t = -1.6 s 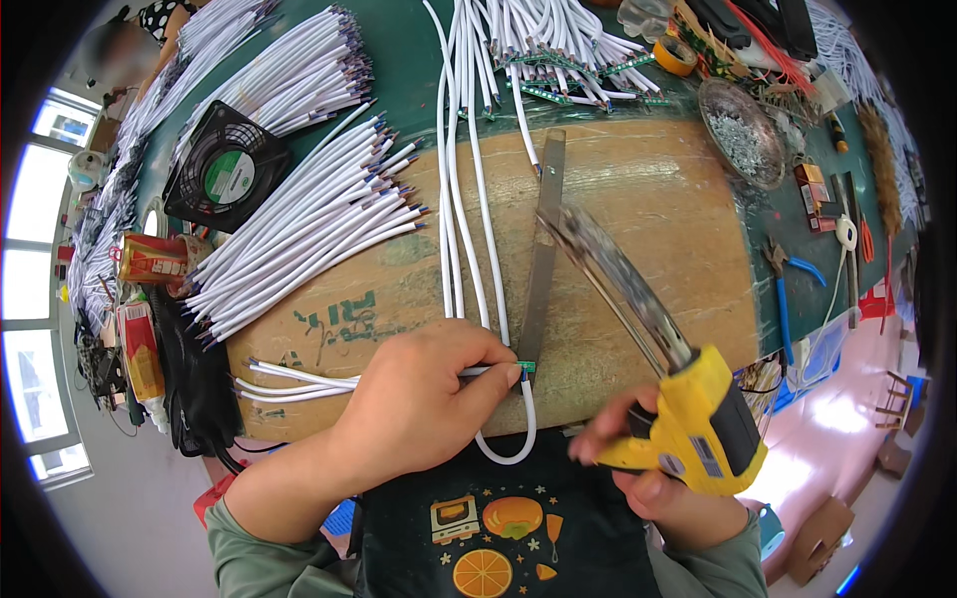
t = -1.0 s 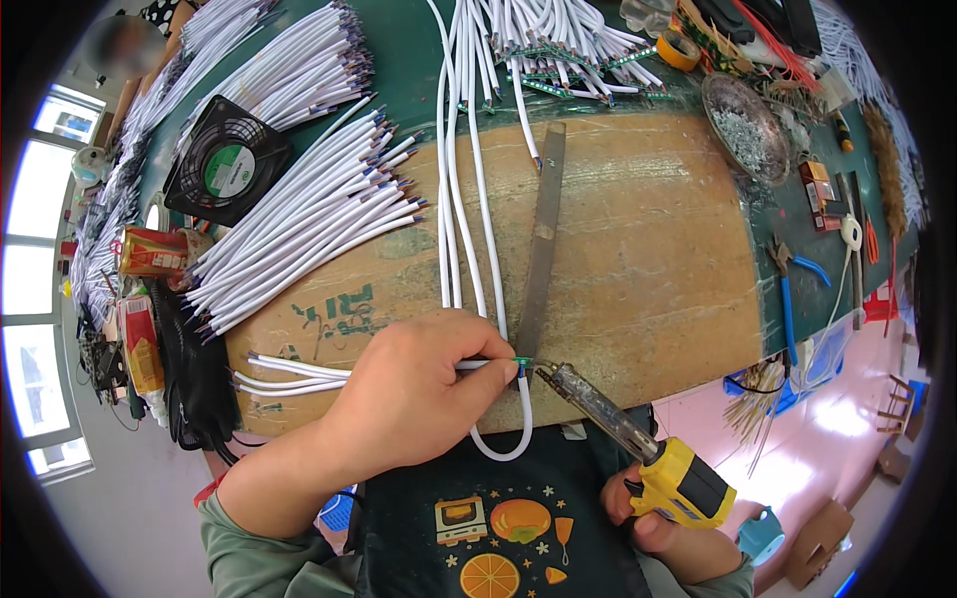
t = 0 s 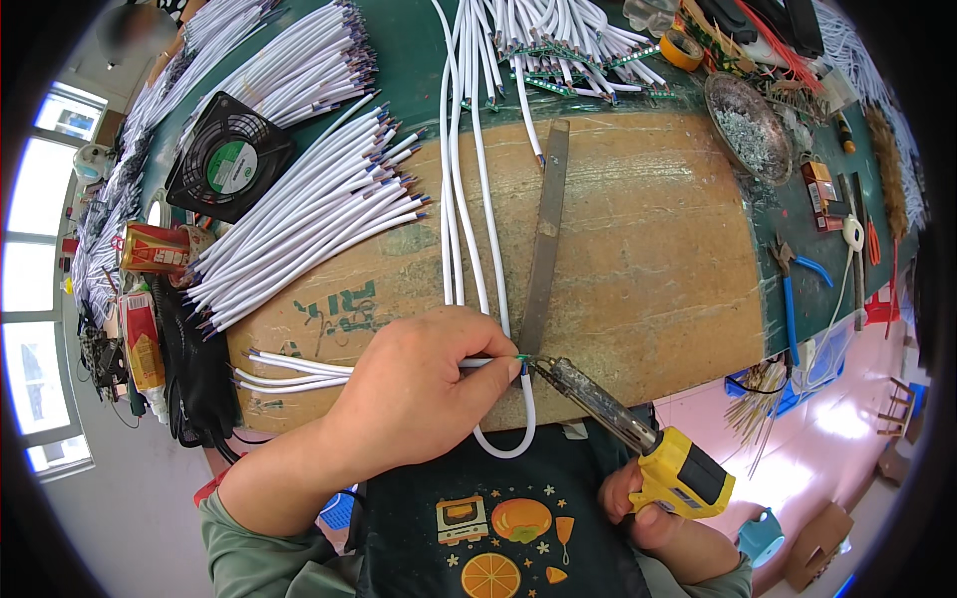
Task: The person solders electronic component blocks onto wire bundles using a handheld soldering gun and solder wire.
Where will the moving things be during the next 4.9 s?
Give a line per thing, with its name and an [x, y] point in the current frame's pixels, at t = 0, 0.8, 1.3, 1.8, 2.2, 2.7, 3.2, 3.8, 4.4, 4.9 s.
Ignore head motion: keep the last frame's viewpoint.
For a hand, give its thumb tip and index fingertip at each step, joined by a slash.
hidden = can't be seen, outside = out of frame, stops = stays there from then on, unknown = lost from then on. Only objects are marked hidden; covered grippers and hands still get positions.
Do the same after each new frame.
yellow soldering gun: [670, 459] [684, 454] [728, 409] [660, 301] [523, 127] hidden [901, 186] [911, 314] [772, 284] [742, 278]
white cable with green circuit board: [525, 360] [525, 363] [158, 327] [281, 418] [109, 391] [270, 231] [493, 370] [449, 272] [495, 349] [490, 349]
left hand: [508, 367]/[499, 358] [508, 370]/[501, 359] [181, 363]/[177, 300] [263, 445]/[256, 366] [110, 468]/[78, 316] [286, 239]/[275, 209] [505, 387]/[497, 359] [489, 297]/[471, 285] [510, 367]/[505, 336] [382, 239]/[374, 228]
right hand: [646, 516]/[629, 488] [657, 521]/[642, 455] [684, 496]/[674, 411] [618, 422]/[578, 319] [487, 257]/[440, 175] outside [908, 259]/[865, 183] [890, 366]/[881, 293] [754, 374]/[716, 296] [717, 361]/[688, 284]

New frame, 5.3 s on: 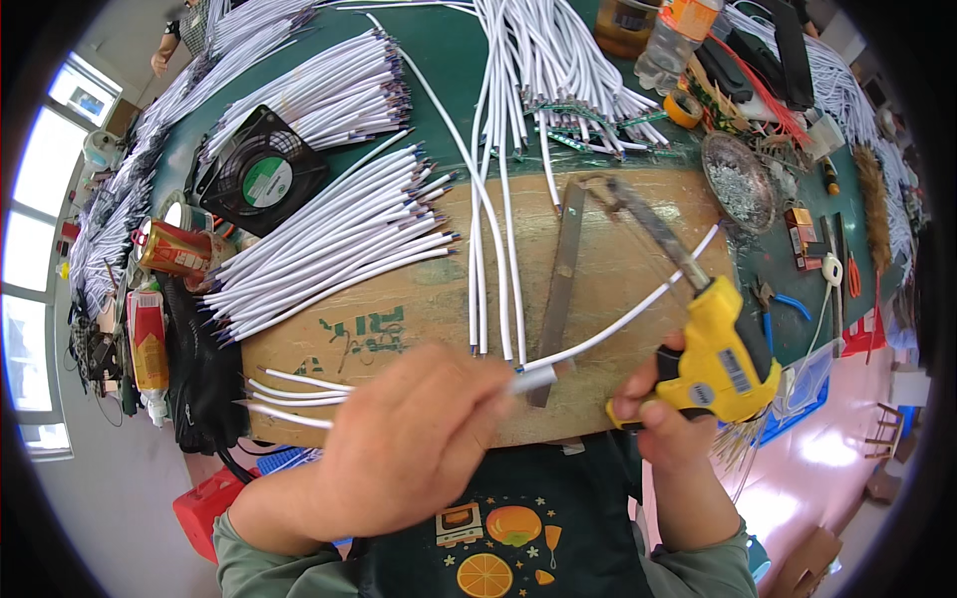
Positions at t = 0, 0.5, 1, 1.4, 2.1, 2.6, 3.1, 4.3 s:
yellow soldering gun: [716, 329] [665, 345] [662, 377] [647, 399] [613, 337] [606, 338] [658, 475] [651, 484]
short white wire: [426, 411] [471, 461] [488, 465] [467, 459] [423, 393] [430, 391] [407, 390] hidden
left hand: [483, 387]/[489, 368] [540, 454]/[537, 449] [546, 461]/[548, 444] [535, 456]/[527, 445] [481, 384]/[477, 371] [491, 383]/[489, 368] [497, 381]/[493, 374] unknown
right hand: [648, 411]/[664, 332] [579, 442]/[608, 359] [572, 460]/[592, 383] [555, 450]/[565, 425] [560, 435]/[568, 337] [552, 441]/[562, 338] [615, 520]/[616, 498] [611, 523]/[615, 505]

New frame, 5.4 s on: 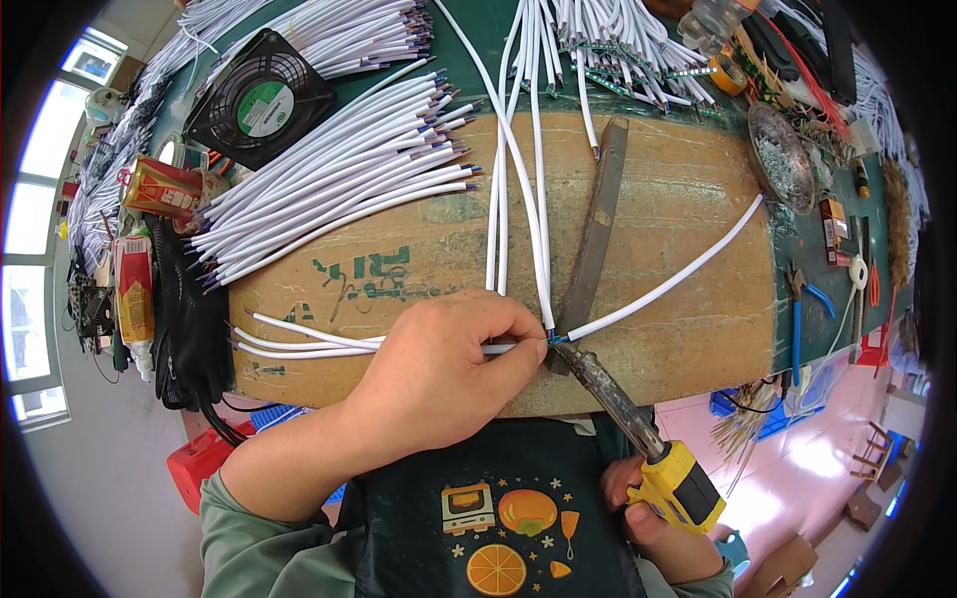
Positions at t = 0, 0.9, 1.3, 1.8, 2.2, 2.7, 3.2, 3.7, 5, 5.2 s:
yellow soldering gun: [670, 469] [680, 469] [708, 455] [770, 422] [725, 297] [698, 288] [706, 266] [672, 262] [659, 457] [659, 454]
white cable with green circuit board: [558, 339] [558, 339] [555, 345] [556, 398] [565, 313] [547, 319] [536, 323] [511, 333] [505, 326] [505, 326]
short white wire: hidden [415, 350] [382, 350] [452, 426] [443, 334] [428, 339] [420, 347] [392, 358] [379, 350] [381, 349]
right hand: [627, 511]/[625, 492] [631, 511]/[633, 489] [652, 507]/[656, 449] [685, 506]/[700, 395] [673, 407]/[650, 269] [648, 414]/[626, 285] [653, 404]/[628, 249] [630, 394]/[598, 270] [625, 521]/[614, 481] [624, 517]/[620, 479]

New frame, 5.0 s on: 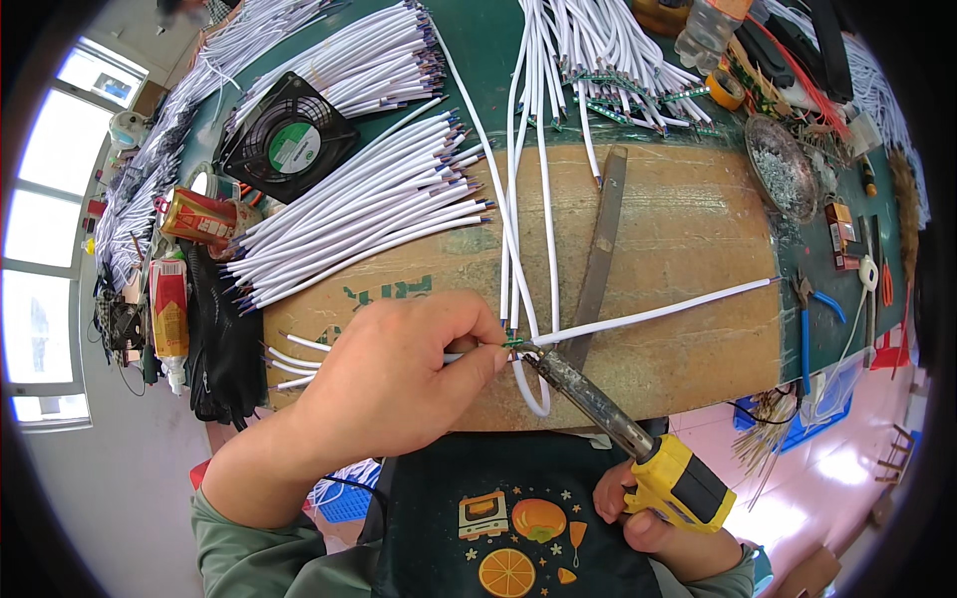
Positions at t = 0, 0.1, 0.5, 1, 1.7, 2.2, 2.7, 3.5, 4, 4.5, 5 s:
yellow soldering gun: [665, 466] [665, 464] [664, 463] [675, 467] [843, 428] [851, 401] [858, 372] [825, 356] [833, 364] [845, 409] [884, 476]
white cable with green circuit board: [517, 345] [518, 345] [518, 346] [518, 346] [94, 198] hidden hidden [206, 533] [319, 445] [369, 407] hidden
short white wire: [404, 366] [405, 365] [405, 366] [407, 366] [262, 278] hidden hidden hidden hidden hidden hidden
left hand: [491, 357]/[483, 349] [491, 357]/[483, 349] [494, 357]/[483, 350] [494, 358]/[483, 349] [106, 196]/[120, 173] unknown
right hand: [631, 527]/[623, 490] [630, 524]/[628, 488] [623, 522]/[625, 488] [640, 531]/[628, 469] [802, 479]/[800, 408] [818, 449]/[814, 381] [836, 408]/[825, 332] [853, 389]/[840, 300] [861, 386]/[848, 292] [862, 436]/[862, 349] [847, 504]/[862, 424]

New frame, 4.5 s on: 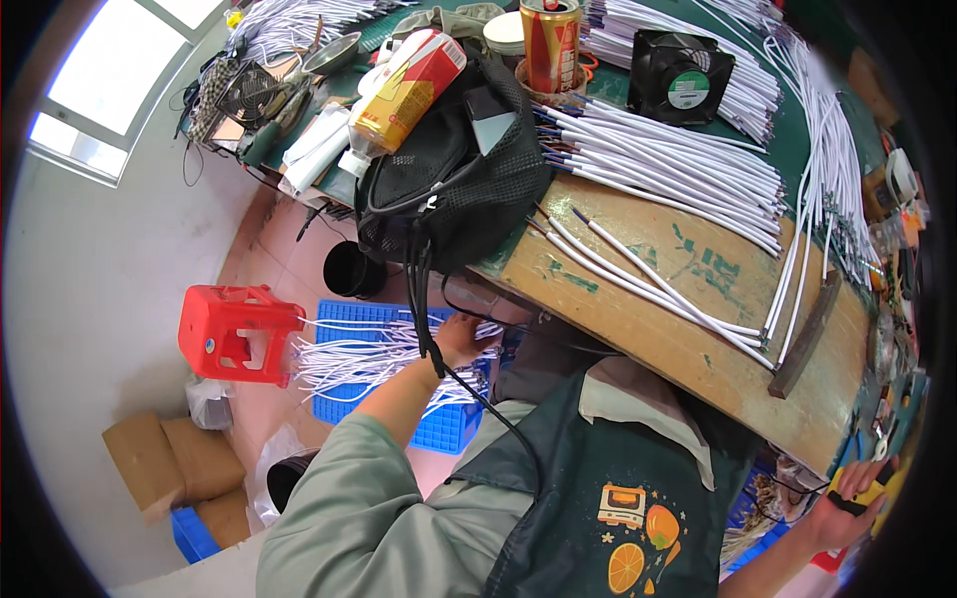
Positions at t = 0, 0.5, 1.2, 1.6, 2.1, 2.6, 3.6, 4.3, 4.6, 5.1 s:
yellow soldering gun: [873, 481] hidden hidden hidden hidden [888, 427] [869, 405] [868, 403] [867, 402] [864, 416]
white cable with green circuit board: [776, 368] [776, 368] [776, 368] [776, 368] [776, 368] [776, 368] [776, 368] [776, 368] [774, 370] [757, 475]
left hand: [493, 341]/[484, 318] [598, 376]/[615, 355] [669, 413]/[678, 404] [674, 454]/[675, 448] [651, 429]/[647, 429] [607, 402]/[604, 402] [449, 376]/[455, 378] [751, 347]/[760, 320] [746, 377]/[757, 362] [721, 477]/[738, 467]

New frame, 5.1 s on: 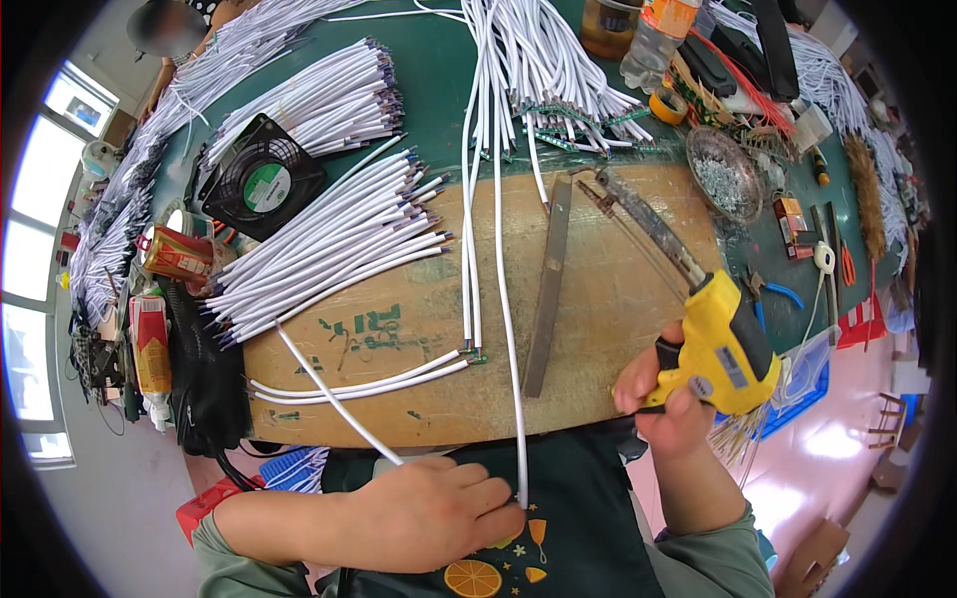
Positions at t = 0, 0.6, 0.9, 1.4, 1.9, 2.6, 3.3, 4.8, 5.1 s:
yellow soldering gun: [718, 324] [664, 308] [653, 285] [638, 276] [693, 360] [675, 439] [669, 433] [734, 384] [797, 376]
white cable with green circuit board: [520, 510] [537, 330] [539, 322] [536, 329] [537, 331] [540, 330] [539, 329] [110, 145] [404, 413]
left hand: [485, 519]/[503, 502] [520, 334]/[509, 329] [523, 328]/[511, 323] [522, 334]/[515, 328] [525, 332]/[524, 327] [524, 337]/[523, 329] [524, 337]/[523, 327] [143, 211]/[172, 97] [425, 384]/[431, 360]
right hand: [684, 396]/[663, 320] [621, 408]/[611, 305] [612, 382]/[598, 281] [606, 366]/[596, 273] [656, 441]/[644, 364] [651, 491]/[636, 459] [645, 487]/[631, 449] [712, 449]/[683, 382] [770, 423]/[754, 356]

